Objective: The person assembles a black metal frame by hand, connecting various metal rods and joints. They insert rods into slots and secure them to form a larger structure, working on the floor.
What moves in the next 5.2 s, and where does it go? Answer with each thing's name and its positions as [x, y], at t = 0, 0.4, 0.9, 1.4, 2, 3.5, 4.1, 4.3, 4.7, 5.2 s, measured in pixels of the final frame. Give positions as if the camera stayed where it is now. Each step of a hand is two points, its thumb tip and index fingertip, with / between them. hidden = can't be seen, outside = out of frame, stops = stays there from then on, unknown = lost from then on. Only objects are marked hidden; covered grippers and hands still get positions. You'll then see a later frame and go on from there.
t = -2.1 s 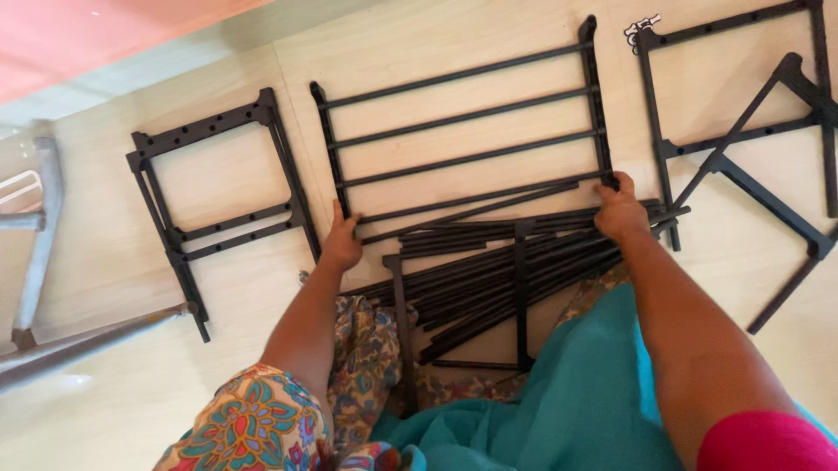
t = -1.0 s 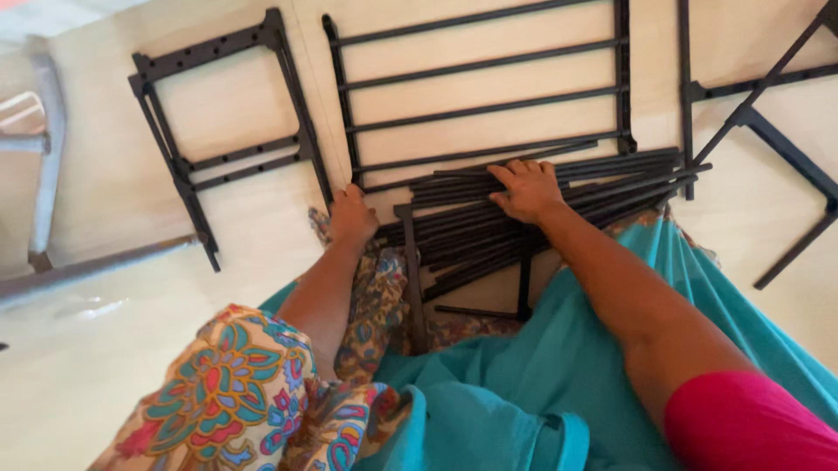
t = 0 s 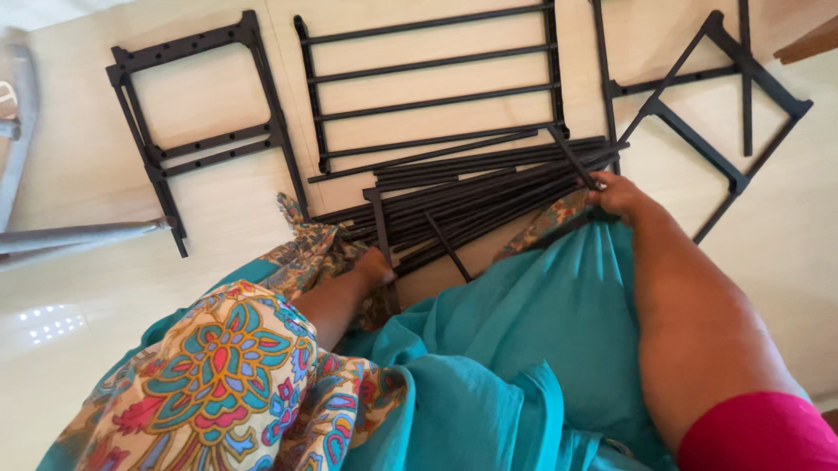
black side bracket with holes: [382, 249] [380, 229] [355, 106] [357, 88] [384, 56] [577, 24] [553, 26] [528, 65] [526, 32] [475, 59]
short black rod: hidden hidden [454, 174] [496, 104] [528, 115] [458, 131] [443, 148] [440, 166] [396, 133] [348, 47]
short black rod: hidden hidden outside outside outside outside outside outside outside [352, 40]
black bracket with two leg rods: [543, 242] [538, 230] [484, 232] [481, 222] stops
left hand: [393, 275]/[377, 258] [392, 256]/[384, 249] [385, 144]/[376, 142] [390, 106]/[385, 101] [442, 126]/[435, 112] [417, 137]/[444, 150] [517, 177]/[501, 156] [523, 183]/[501, 169] [472, 138]/[454, 125] outside
right hand: [584, 195]/[578, 178] [584, 178]/[574, 160] [534, 207]/[532, 192] [468, 128]/[458, 122] [495, 127]/[498, 119] [529, 98]/[545, 79] [538, 88]/[541, 72] [518, 102]/[518, 84] [526, 114]/[536, 79] [517, 152]/[512, 108]

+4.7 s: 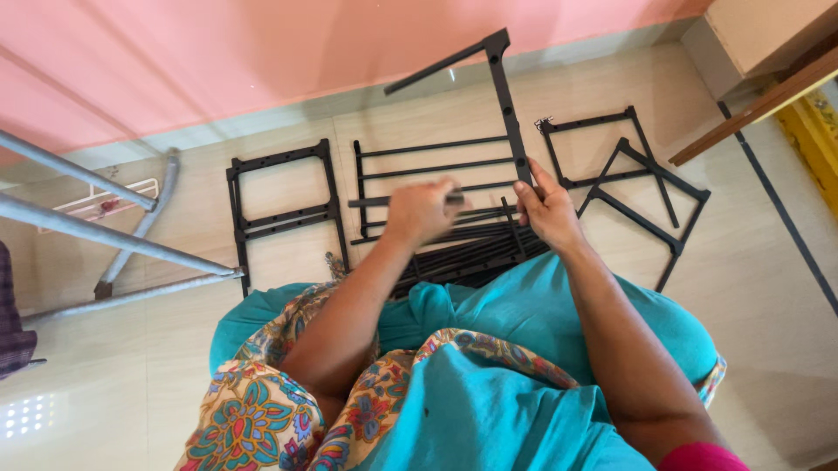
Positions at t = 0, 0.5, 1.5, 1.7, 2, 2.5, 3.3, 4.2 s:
black side bracket with holes: [512, 124] [472, 145] [524, 171] [521, 214] hidden hidden hidden hidden
short black rod: [403, 200] [365, 132] [424, 160] [407, 180] [400, 222] [426, 224] [458, 213] [532, 160]
short black rod: [433, 68] [369, 126] [433, 143] [411, 162] [395, 210] [413, 235] [431, 230] hidden
left hand: [469, 206]/[453, 194] [422, 98]/[414, 89] [458, 131]/[457, 139] [426, 139]/[426, 146] [396, 166]/[402, 178] [417, 183]/[423, 183] [446, 206]/[448, 185] [453, 245]/[461, 240]
right hand: [516, 186]/[523, 158] [509, 217]/[503, 181] [513, 125]/[509, 116] [470, 213]/[466, 197] [449, 282]/[447, 267] [451, 283]/[446, 273] [459, 216]/[460, 207] [541, 157]/[545, 153]

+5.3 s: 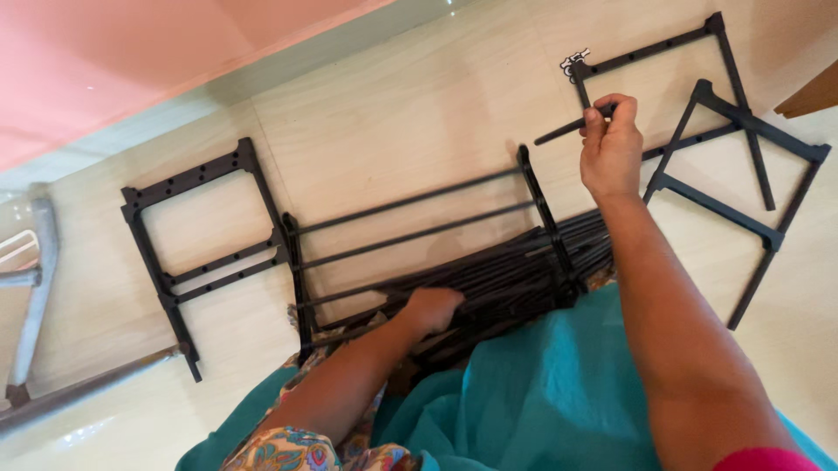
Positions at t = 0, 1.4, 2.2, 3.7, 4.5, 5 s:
black four-rod shelf panel: [426, 259] [425, 276] [405, 323] [400, 302] [407, 277] [410, 275]
short black rod: [574, 127] [557, 256] [516, 276] [483, 243] [497, 208] [490, 197]
short black rod: hidden [407, 184] [339, 180] [329, 130] [379, 67] [389, 68]
left hand: [448, 313]/[454, 309] [424, 188]/[427, 139] [418, 171]/[434, 149] [405, 145]/[404, 143] [468, 232]/[478, 216] [495, 213]/[487, 219]
right hand: [590, 111]/[599, 107] [510, 232]/[530, 207] [474, 291]/[482, 220] [456, 195]/[453, 167] [514, 126]/[487, 132] [518, 143]/[499, 132]

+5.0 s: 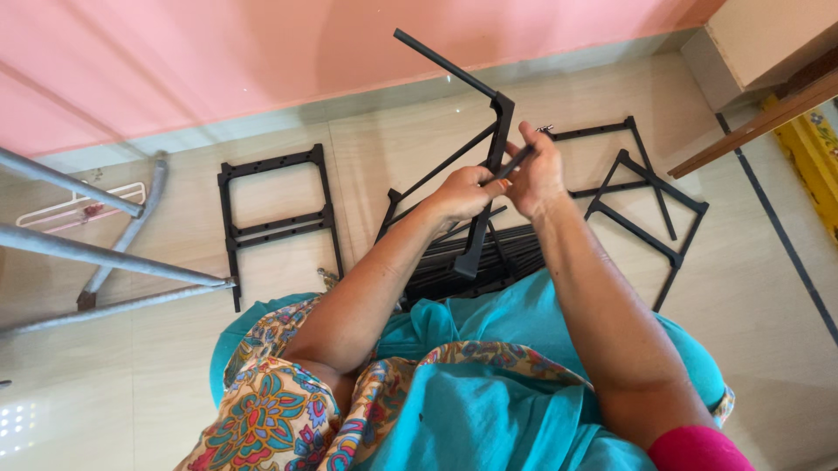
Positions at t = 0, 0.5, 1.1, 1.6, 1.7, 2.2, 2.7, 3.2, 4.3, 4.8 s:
black four-rod shelf panel: [443, 209] [440, 196] [460, 178] [460, 183] [459, 184] [451, 185] [444, 191] [447, 189] [450, 244] [465, 250]
short black rod: [504, 173] [461, 132] [449, 212] [454, 227] [454, 228] [466, 225] [460, 227] [462, 228] [415, 364] [450, 339]
short black rod: [445, 63] [435, 50] [468, 48] [458, 48] [457, 49] [460, 50] [466, 59] [457, 61] [424, 116] [488, 110]
left hand: [508, 183]/[499, 193] [451, 155]/[460, 134] [484, 218]/[484, 211] [498, 232]/[492, 232] [499, 234]/[490, 236] [498, 240]/[494, 242] [489, 249]/[488, 246] [502, 232]/[496, 233] [492, 145]/[484, 135] [460, 152]/[476, 141]
right hand: [532, 128]/[515, 128] [499, 176]/[487, 168] [543, 178]/[530, 172] [537, 177]/[524, 167] [536, 177]/[524, 166] [532, 181]/[524, 170] [524, 191]/[517, 181] [525, 187]/[516, 176] [506, 131]/[494, 120] [555, 135]/[544, 132]

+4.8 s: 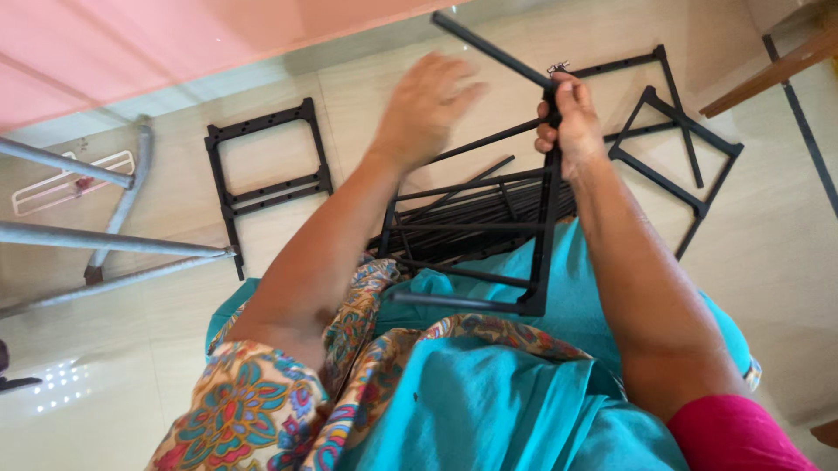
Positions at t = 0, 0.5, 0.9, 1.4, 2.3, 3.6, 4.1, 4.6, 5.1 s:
black four-rod shelf panel: [469, 212] [465, 197] [466, 182] [467, 146] [452, 148] [448, 114] stops
short black rod: [456, 302] [465, 254] [450, 230] [495, 127] [610, 111] [572, 130] stops
short black rod: [491, 51] [525, 37] [556, 34] [592, 23] [547, 72] hidden [552, 25] stops
black bracket with two leg rods: hidden hidden hidden hidden [472, 262] [477, 249] [487, 229] [469, 181] [495, 212]
black bracket with leg rods: hidden hidden hidden hidden hidden hidden [466, 168] [416, 115] [358, 117]
left hand: [458, 104]/[476, 90] [502, 267]/[518, 203] [505, 271]/[514, 254] [500, 163]/[499, 136] [330, 191]/[322, 188] [386, 202]/[370, 185] [385, 179]/[371, 177] [433, 130]/[433, 115] [379, 130]/[375, 120]
right hand: [568, 78]/[556, 74] [568, 105]/[585, 98] [591, 103]/[602, 104] [547, 144]/[562, 127] [631, 141]/[609, 146] [535, 198]/[542, 192] [553, 160]/[558, 153] [528, 144]/[525, 150] [548, 201]/[549, 215]

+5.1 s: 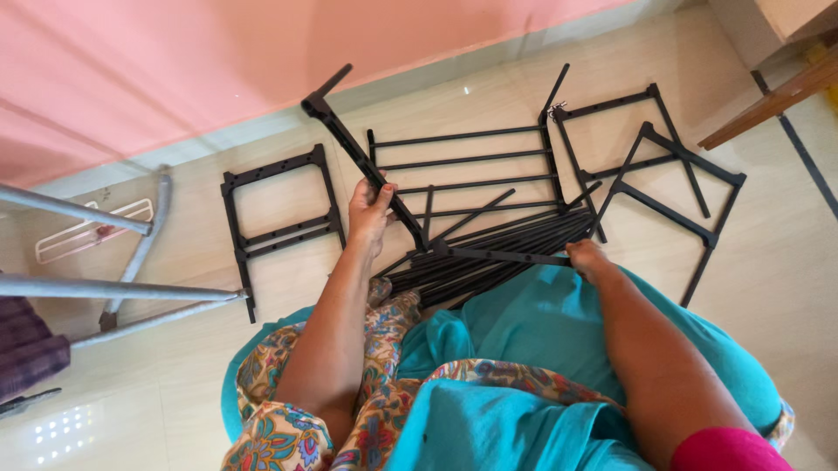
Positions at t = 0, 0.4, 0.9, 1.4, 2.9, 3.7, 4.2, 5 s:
black four-rod shelf panel: [465, 173] [465, 173] [465, 173] [465, 173] [465, 173] [468, 162] [459, 182] [440, 199]
short black rod: [583, 195] [583, 195] [583, 195] [583, 195] [583, 195] [615, 168] [591, 162] [559, 167]
short black rod: [555, 89] [555, 89] [555, 89] [555, 89] [555, 89] [577, 48] [545, 72] [515, 85]
black bracket with two leg rods: [508, 258] [486, 280] [471, 291] stops
black bracket with leg rods: [369, 173] [370, 180] [404, 187] [408, 186] [442, 138] [428, 143] [452, 152] [455, 178]
left hand: [390, 185]/[385, 175] [381, 195]/[375, 181] [413, 205]/[412, 194] [423, 209]/[416, 193] [358, 250]/[349, 227] [408, 262]/[393, 237] [413, 220]/[401, 213] [394, 202]/[379, 194]
right hand: [561, 241]/[563, 255] [529, 259]/[538, 260] [500, 233]/[499, 224] [427, 274]/[433, 237] [467, 211]/[456, 187] [458, 217]/[449, 188] [477, 231]/[474, 201] [490, 243]/[483, 217]

